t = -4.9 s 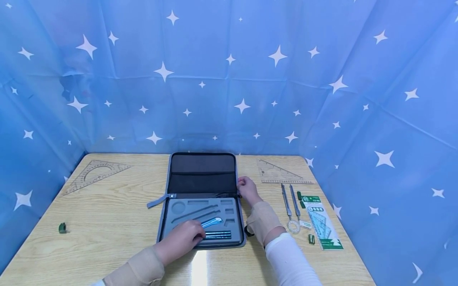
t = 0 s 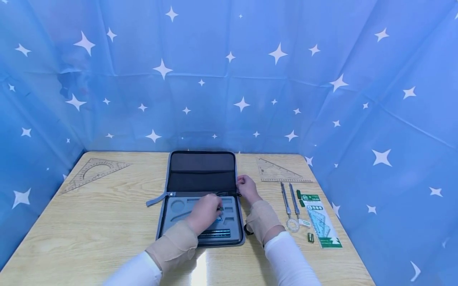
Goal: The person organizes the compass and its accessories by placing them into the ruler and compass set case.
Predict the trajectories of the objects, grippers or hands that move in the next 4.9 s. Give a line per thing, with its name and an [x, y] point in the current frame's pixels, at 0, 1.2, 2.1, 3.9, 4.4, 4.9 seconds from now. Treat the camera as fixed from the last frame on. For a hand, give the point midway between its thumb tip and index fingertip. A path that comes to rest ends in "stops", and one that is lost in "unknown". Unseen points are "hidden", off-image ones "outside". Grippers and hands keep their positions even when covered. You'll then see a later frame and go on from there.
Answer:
green angled compass attachment: [220, 209] [231, 219] stops
left hand: [227, 212] [236, 221] [235, 219] [135, 176] [104, 187] [106, 185]

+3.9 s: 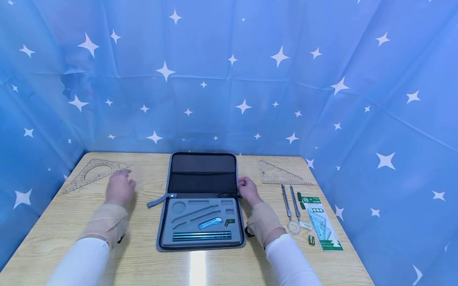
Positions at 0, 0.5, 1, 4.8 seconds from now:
clear set square with protractor cutout: [96, 172] [96, 172] [96, 171] [106, 185]
left hand: [137, 177] [105, 188] [107, 186] [100, 193]

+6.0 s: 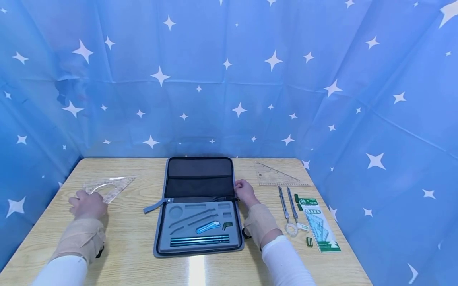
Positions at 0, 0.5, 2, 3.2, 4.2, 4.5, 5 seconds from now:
clear set square with protractor cutout: [102, 188] [102, 186] [166, 164] [194, 165] stops
left hand: [104, 204] [101, 196] [151, 157] [187, 160] [192, 159] [192, 157] [188, 159]

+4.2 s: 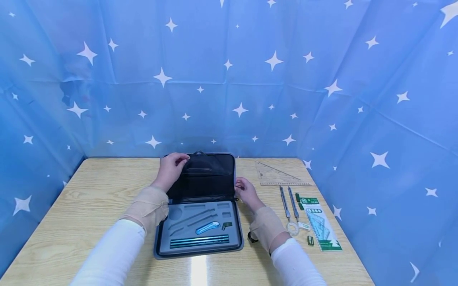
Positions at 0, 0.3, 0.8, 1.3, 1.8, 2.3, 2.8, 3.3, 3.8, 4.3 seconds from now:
clear set square with protractor cutout: [198, 164] [199, 163] [197, 165] [199, 164] [200, 165] [198, 167] [197, 171] [199, 179] stops
left hand: [193, 158] [193, 157] [190, 159] [194, 158] [194, 159] [192, 162] [192, 172] [192, 177] [197, 175] [165, 170]

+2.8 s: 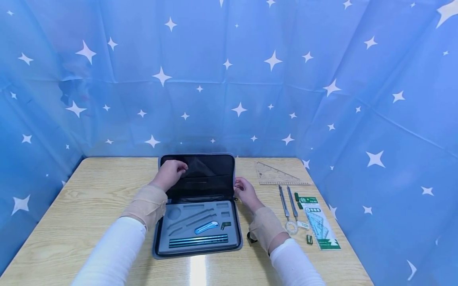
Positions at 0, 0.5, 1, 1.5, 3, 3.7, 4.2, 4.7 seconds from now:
clear set square with protractor cutout: [197, 171] [198, 178] stops
silver drawing compass: [283, 203] [283, 203] [283, 203] [283, 203] hidden [283, 201] [280, 199] [274, 194]
left hand: [191, 171] [191, 176] [197, 174] [165, 169] [166, 192] stops
right hand: [240, 185] [239, 185] [240, 185] [239, 185] [276, 192] [290, 205] [288, 205] [281, 200]

